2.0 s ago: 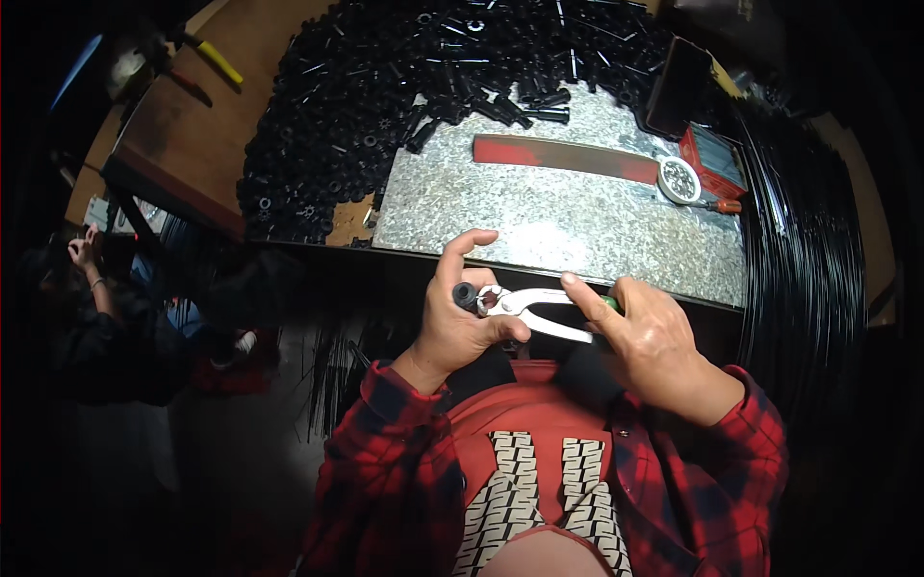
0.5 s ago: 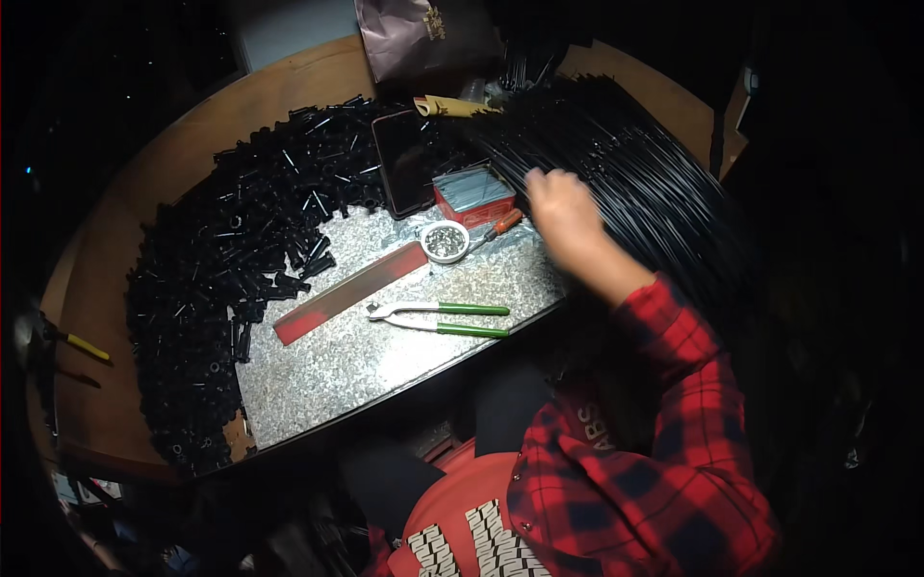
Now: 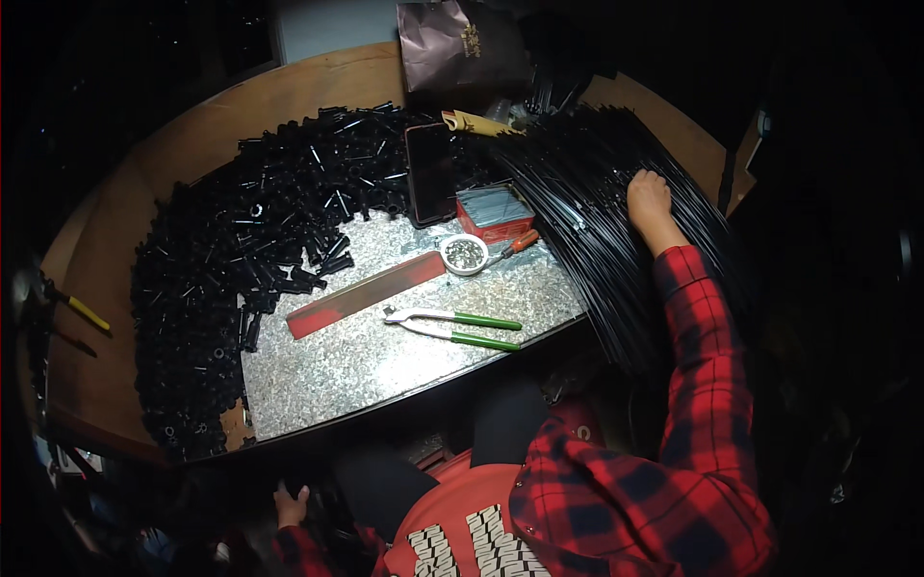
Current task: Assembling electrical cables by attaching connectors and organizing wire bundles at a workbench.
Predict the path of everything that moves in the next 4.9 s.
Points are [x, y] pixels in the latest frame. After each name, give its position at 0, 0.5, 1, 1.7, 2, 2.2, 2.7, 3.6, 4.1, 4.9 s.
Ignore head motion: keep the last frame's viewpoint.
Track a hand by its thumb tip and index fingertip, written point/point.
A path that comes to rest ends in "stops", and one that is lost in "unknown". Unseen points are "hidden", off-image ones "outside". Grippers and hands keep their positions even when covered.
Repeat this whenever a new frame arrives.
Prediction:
bundle of thin black rods: hidden [644, 166] [658, 112] [467, 100] [386, 192] [326, 256] [284, 318] [252, 346] [237, 329] [305, 273]
left hand: [304, 489]/[281, 479] [307, 463]/[294, 457] [337, 469]/[325, 449] [353, 445]/[339, 412] [322, 368]/[251, 326] [356, 356]/[235, 311] [320, 375]/[269, 332] [269, 319]/[257, 302] [246, 302]/[248, 291] [294, 216]/[295, 204]
right hand: [639, 187]/[645, 179] [645, 175]/[654, 176] [651, 120]/[663, 131] [499, 80]/[513, 102] [392, 152]/[418, 184] [326, 218]/[362, 252] [282, 287]/[320, 326] [299, 304]/[308, 339] [626, 98]/[646, 91] [406, 391]/[401, 399]

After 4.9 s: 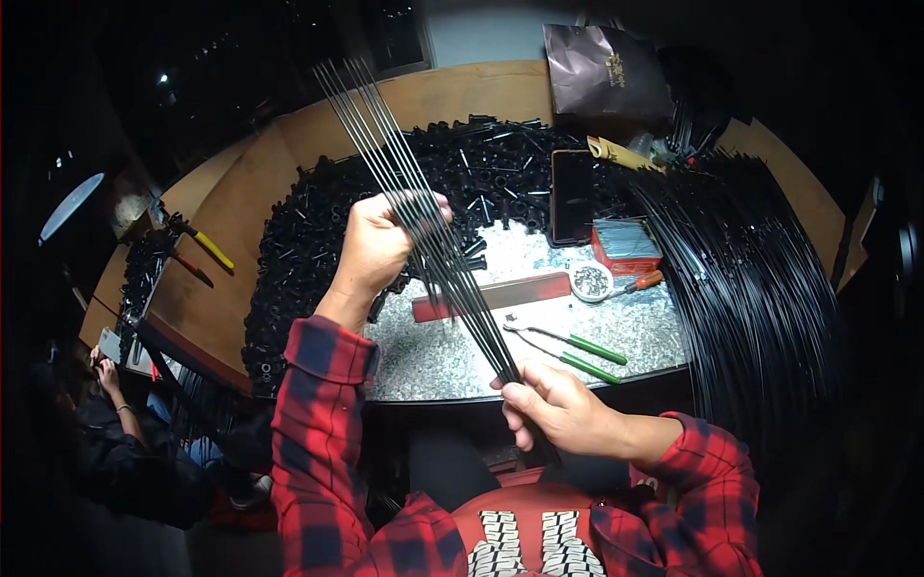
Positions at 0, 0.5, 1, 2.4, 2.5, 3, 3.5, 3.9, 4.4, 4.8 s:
bundle of thin black rods: [445, 267] [475, 391] [489, 352] [475, 344] [479, 342] stops
left hand: [444, 216]/[446, 205] [482, 419]/[513, 383] [506, 421]/[509, 373] [493, 415]/[486, 351] [501, 412]/[491, 347] [480, 386]/[498, 346] [498, 412]/[497, 348] [478, 393]/[497, 348] unknown
right hand: [506, 391]/[499, 397] [508, 439]/[511, 439] [523, 434]/[539, 428] [618, 227]/[614, 225] [620, 224]/[618, 221] [516, 276]/[497, 264] [518, 273]/[499, 262] [516, 269]/[500, 260] [517, 269]/[516, 270] [520, 271]/[519, 271]

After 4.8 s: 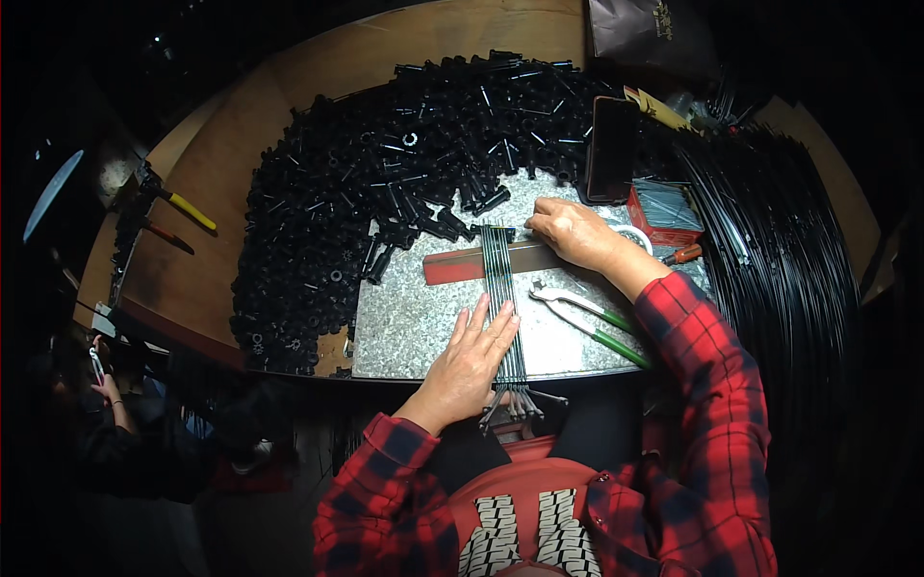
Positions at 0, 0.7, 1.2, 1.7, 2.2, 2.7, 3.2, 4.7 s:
left hand: [511, 398]/[517, 318] [517, 388]/[511, 312] [528, 391]/[527, 323] [503, 382]/[527, 323] [513, 392]/[523, 319] [531, 394]/[516, 320] [530, 392]/[515, 320] unknown
right hand: [546, 230]/[544, 230] [534, 226]/[517, 217] [558, 221]/[545, 210] [671, 201]/[670, 201] [611, 191]/[598, 180] [543, 228]/[528, 214] [536, 228]/[525, 218] [537, 223]/[519, 214]

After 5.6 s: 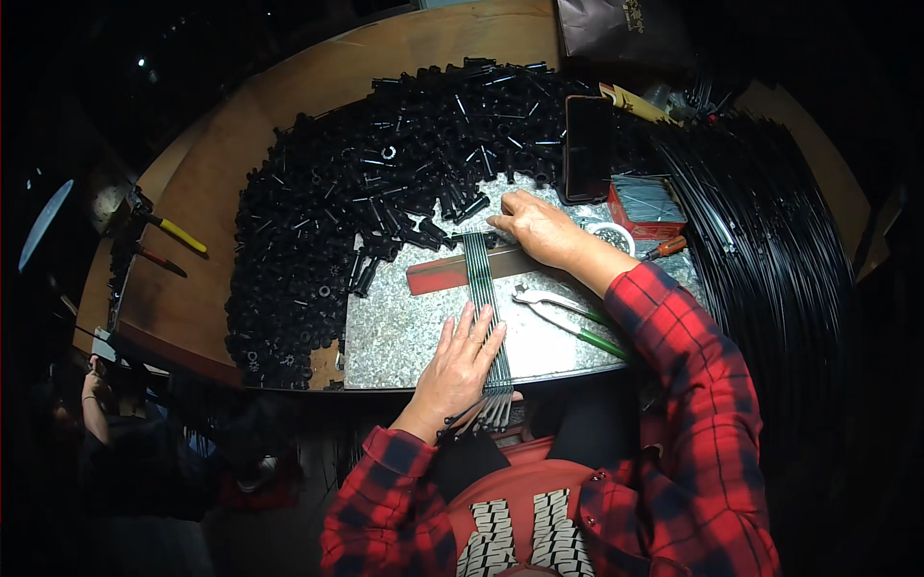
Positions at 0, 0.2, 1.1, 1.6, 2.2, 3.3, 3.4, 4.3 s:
bundle of thin black rods: hidden hidden [485, 315] [470, 349] [470, 346] [480, 376] [481, 376] [492, 383]
short thin metal wire: hidden hidden hidden hidden [543, 368] [505, 401] [501, 403] hidden
right hand: [512, 227]/[493, 217] [507, 228]/[488, 217] [660, 198]/[658, 198] [612, 220]/[613, 218] [613, 370]/[580, 366] [588, 396]/[548, 393] [581, 401]/[542, 397] [499, 436]/[473, 426]

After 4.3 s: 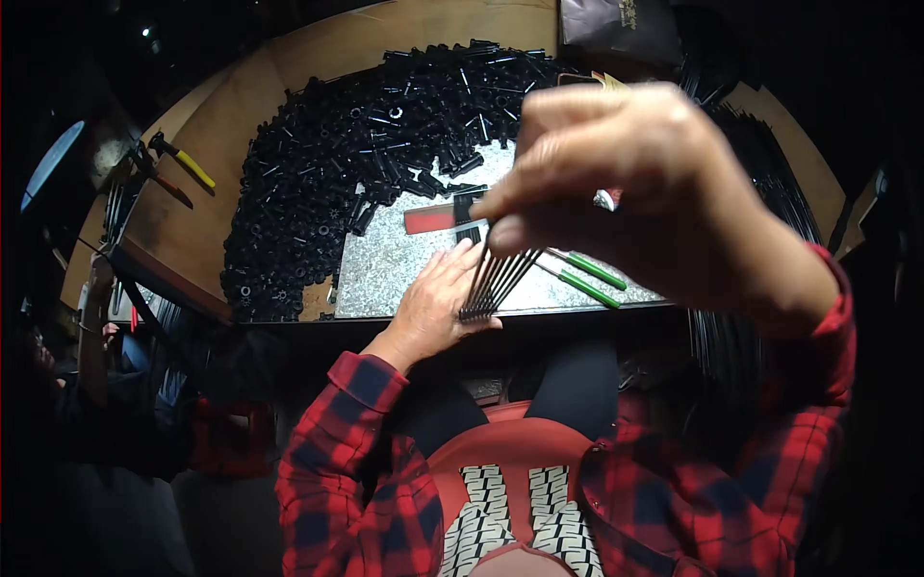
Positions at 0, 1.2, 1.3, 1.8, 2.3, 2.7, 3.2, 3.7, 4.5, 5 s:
bundle of thin black rods: [488, 281] [473, 293] [479, 288] [615, 199] [515, 300] [528, 289] [511, 311] [500, 314] stops
black plastic connector: hidden hidden hidden hidden hidden hidden hidden [364, 181] [460, 236] [453, 250]
left hand: [494, 328]/[487, 263] [410, 260]/[433, 266] [420, 264]/[448, 269] [519, 360]/[532, 355] [470, 232]/[464, 189] [530, 278]/[533, 226] [414, 185]/[392, 173] [378, 172]/[361, 173] [459, 238]/[451, 219] [447, 248]/[452, 228]
right hand: [509, 240]/[491, 209] [550, 283]/[507, 279] [562, 274]/[521, 275] [599, 186]/[582, 213] [496, 335]/[524, 331] [529, 337]/[502, 347] [501, 302]/[501, 316] stops

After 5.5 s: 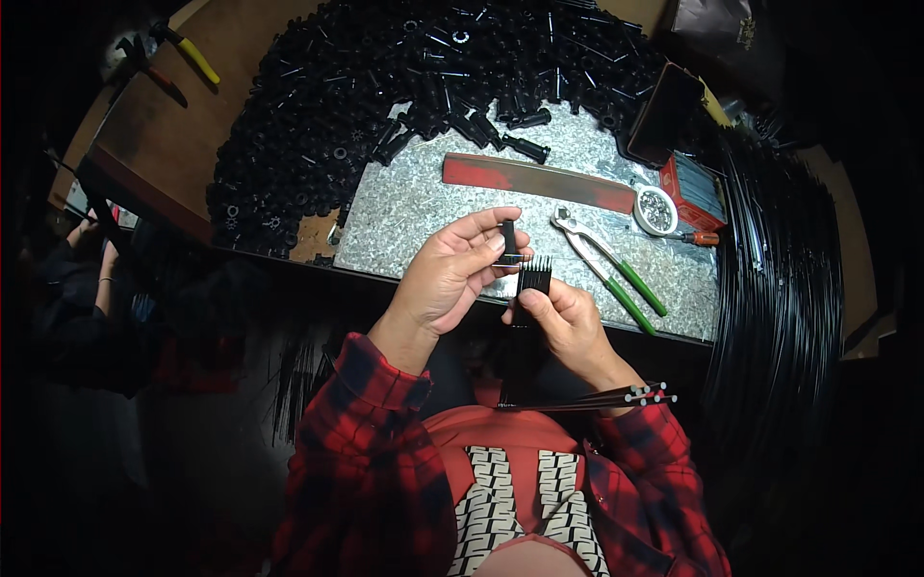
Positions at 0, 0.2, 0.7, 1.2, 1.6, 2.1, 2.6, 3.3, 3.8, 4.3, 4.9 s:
bundle of thin black rods: [528, 306] [527, 306] [526, 306] [526, 308] [524, 311] [523, 321] [519, 325] [520, 328] stops
black plastic connector: [508, 244] [512, 245] [514, 246] [513, 248] [515, 254] [512, 255] [506, 255] [504, 261] stops
short thin metal wire: [520, 267] [519, 266] [520, 264] [523, 267] [525, 265] [542, 258] [540, 262] [540, 273] stops
left hand: [498, 240]/[515, 212] [501, 242]/[517, 214] [501, 247]/[517, 222] [512, 272]/[519, 246] [507, 277]/[523, 255] [506, 281]/[518, 271] [505, 277]/[513, 251] [492, 279]/[515, 259] [492, 278]/[515, 259] [493, 278]/[515, 259] [494, 274]/[528, 263]
right hand: [526, 292]/[513, 307] [521, 295]/[513, 308] [518, 296]/[511, 305] [513, 297]/[510, 296] [517, 299]/[521, 309] [513, 297]/[537, 314] [510, 300]/[527, 316] [508, 311]/[508, 314] [509, 314]/[507, 313] [510, 315]/[506, 315] [510, 311]/[513, 324]

